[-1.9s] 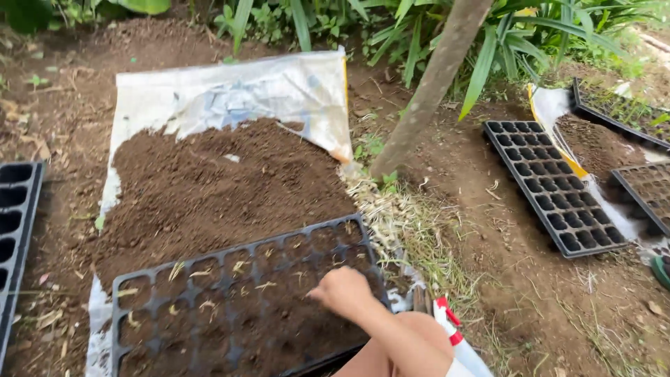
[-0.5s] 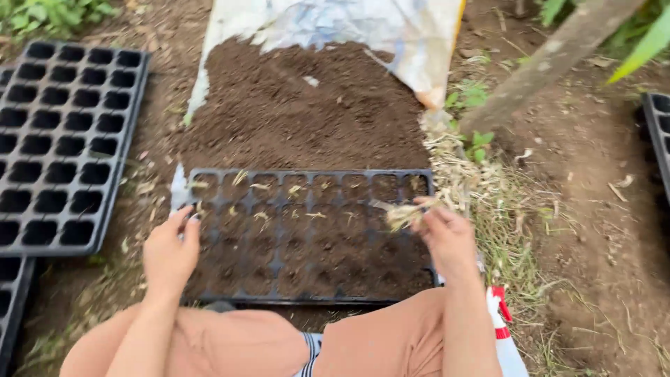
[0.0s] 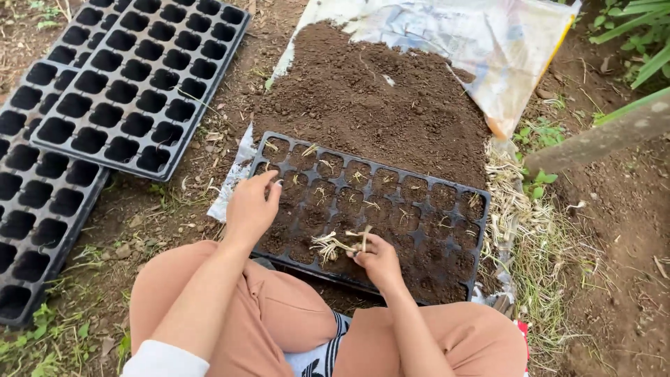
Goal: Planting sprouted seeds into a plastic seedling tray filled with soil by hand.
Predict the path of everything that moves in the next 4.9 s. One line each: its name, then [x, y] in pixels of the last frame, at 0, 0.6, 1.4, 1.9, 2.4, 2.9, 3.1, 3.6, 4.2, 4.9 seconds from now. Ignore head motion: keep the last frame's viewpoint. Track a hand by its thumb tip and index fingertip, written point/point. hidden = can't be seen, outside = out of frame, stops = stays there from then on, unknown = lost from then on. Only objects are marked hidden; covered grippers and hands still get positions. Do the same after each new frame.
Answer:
pale sprouted seed with several shoots: [364, 238] [391, 236] hidden hidden [475, 256] stops
left hand: [277, 183]/[277, 174] [281, 182]/[280, 174] [290, 183]/[291, 171] [297, 198]/[299, 195] [327, 302]/[327, 300] [327, 296]/[327, 300] [316, 267]/[318, 265] [455, 293]/[452, 250] [466, 290]/[463, 247] [395, 270]/[399, 253]
right hand: [354, 257]/[358, 235] [388, 247]/[383, 241] [471, 267]/[460, 267] [467, 267]/[464, 265] [504, 254]/[505, 249] [508, 253]/[507, 247] [500, 258]/[501, 252] [475, 281]/[486, 254] [467, 282]/[467, 254] outside

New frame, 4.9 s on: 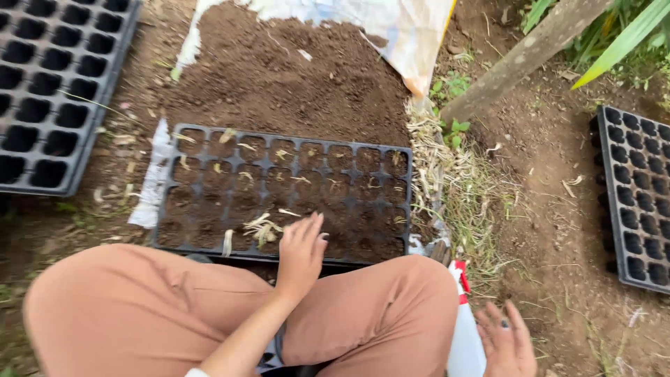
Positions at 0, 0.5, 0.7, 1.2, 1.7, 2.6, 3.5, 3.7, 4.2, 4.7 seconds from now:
soil-filled black seedling tray: [283, 195] [286, 196] [280, 195] [287, 171] [291, 169] stops
small pale sprouted seed: hidden hidden hidden hidden [290, 207] [366, 191] [368, 193] [366, 193] [363, 189] [363, 189]
left hand: [322, 239]/[325, 222] [274, 257]/[274, 251] [272, 249]/[270, 249] [273, 229]/[267, 233] [259, 245]/[254, 237] [238, 225]/[221, 213] [253, 220]/[238, 203] [256, 219]/[242, 202] [344, 226]/[342, 202] [367, 216]/[354, 181]
right hand: [498, 327]/[508, 305] [333, 267]/[337, 272] [336, 248]/[341, 260] [328, 232]/[341, 238] [288, 210]/[292, 205] [374, 193]/[368, 188] [372, 194]/[368, 191] [369, 192]/[365, 191] [369, 191]/[368, 185] [353, 203]/[372, 192]

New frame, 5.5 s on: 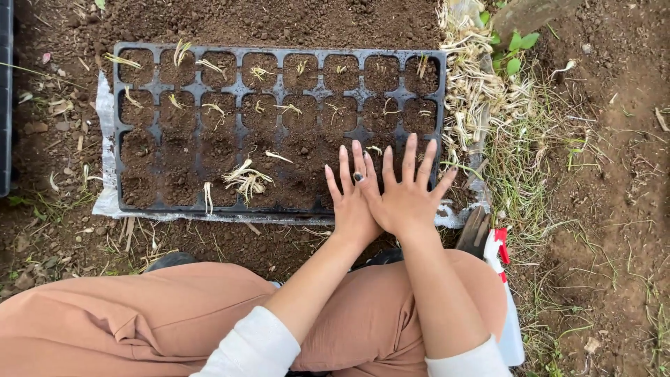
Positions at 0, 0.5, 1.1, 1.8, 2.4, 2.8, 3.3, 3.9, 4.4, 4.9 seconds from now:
white sprouted seed with two long shoots: [207, 197] [207, 197] [207, 197] [207, 197] [212, 198] [245, 190] [292, 180] [335, 149] [311, 161] [310, 175]
thin white sprouted seed with one shoot: [278, 156] [278, 156] [278, 156] [278, 156] [278, 156] [278, 156] [278, 156] [280, 156] [314, 174] [302, 172]
left hand: [388, 198]/[367, 155] [384, 179]/[374, 129] [386, 194]/[371, 146] [324, 244]/[297, 193] [207, 194]/[195, 189] [206, 197]/[199, 191] [285, 186]/[294, 182] [260, 158]/[262, 157] [296, 179]/[300, 169] [295, 172]/[301, 156]
right hand: [363, 172]/[391, 149] [366, 165]/[388, 139] [369, 177]/[394, 157] [391, 175]/[418, 152] [320, 173]/[324, 160] [341, 165]/[337, 154] [303, 187]/[298, 173] [341, 162]/[340, 149] [328, 161]/[316, 154] [317, 174]/[306, 162]

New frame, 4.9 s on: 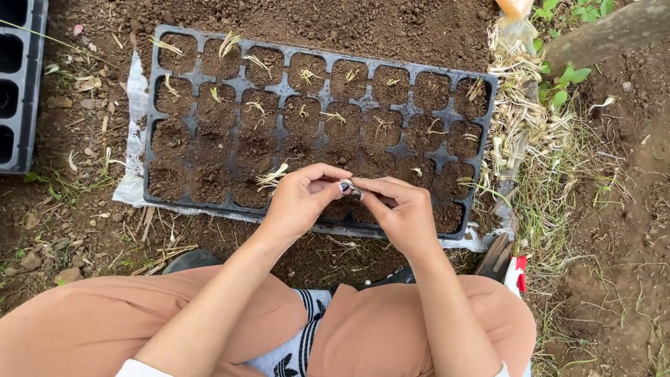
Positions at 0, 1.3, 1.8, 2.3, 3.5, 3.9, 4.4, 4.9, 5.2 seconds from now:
white sprouted seed with two long shoots: [357, 193] [378, 168] [378, 169] hidden [379, 170] stops
left hand: [341, 188]/[348, 171] [318, 163]/[327, 155] [352, 192]/[353, 173] [379, 202]/[369, 147] [383, 221]/[367, 164] [378, 210]/[371, 160] [371, 204]/[376, 156] [366, 199]/[375, 155] [373, 209]/[371, 157]
right hand: [364, 193]/[356, 180] [385, 171]/[382, 168] [385, 171]/[383, 166] [358, 194]/[384, 167] [353, 206]/[388, 179] [346, 200]/[381, 177] [355, 187]/[384, 159] [360, 185]/[389, 158] [363, 191]/[392, 164]

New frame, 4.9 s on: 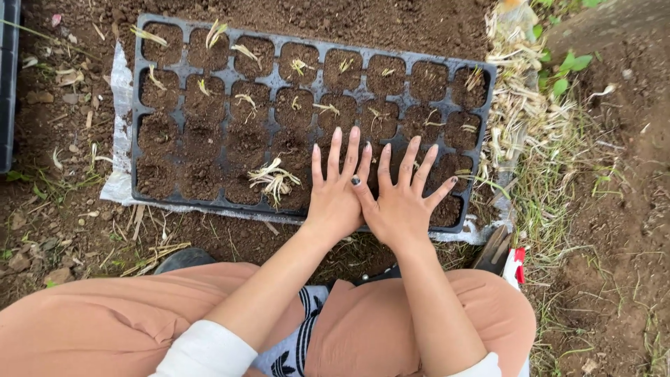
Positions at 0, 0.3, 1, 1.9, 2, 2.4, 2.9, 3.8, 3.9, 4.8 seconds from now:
bunch of pale sprouted seeds: [273, 179] [273, 179] [273, 179] [273, 179] [270, 183] [277, 177] hidden hidden hidden [259, 185]
pale sprouted seed with curved shoots: hidden hidden hidden [202, 162] [184, 186] [176, 185] [277, 203] [286, 202] [290, 202] [336, 149]
left hand: [361, 192]/[370, 146] [369, 202]/[366, 148] [332, 203]/[332, 156] [196, 170]/[201, 142] [178, 181]/[178, 155] [175, 173]/[174, 150] [271, 197]/[275, 179] [281, 198]/[283, 189] [281, 197]/[284, 189] [263, 188]/[269, 185]
right hand: [355, 177]/[385, 149] [358, 183]/[387, 155] [350, 197]/[376, 161] [287, 200]/[288, 190] [275, 195]/[287, 189] [288, 187]/[284, 177] [303, 192]/[302, 185] [294, 208]/[297, 184] [293, 207]/[294, 188] [349, 152]/[341, 145]

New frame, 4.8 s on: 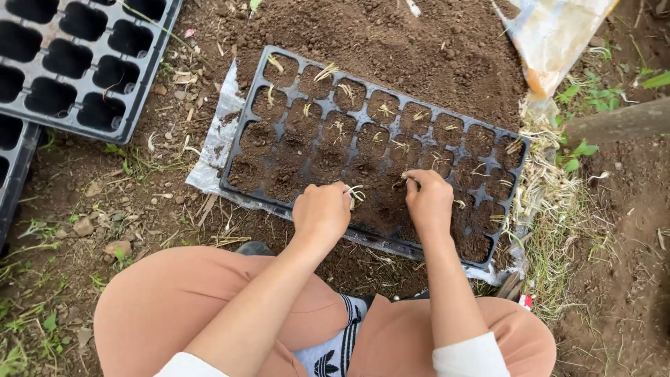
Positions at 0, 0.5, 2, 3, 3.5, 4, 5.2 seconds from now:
pale sprouted seed with curved shoots: [404, 178] [397, 187] stops
cream sprouted seed with a bent shoot: hidden hidden hidden hidden hidden [336, 193] [359, 202]
left hand: [345, 198]/[344, 197] [349, 194]/[346, 197] [391, 220]/[387, 177] [311, 191]/[310, 150] [276, 175]/[255, 139] [288, 179]/[264, 141] [335, 194]/[343, 195]
right hand: [411, 183]/[405, 176] [403, 189]/[397, 186] [380, 211]/[400, 194] [390, 213]/[390, 214] [347, 212]/[350, 202] [343, 218]/[344, 209] [375, 214]/[376, 204]

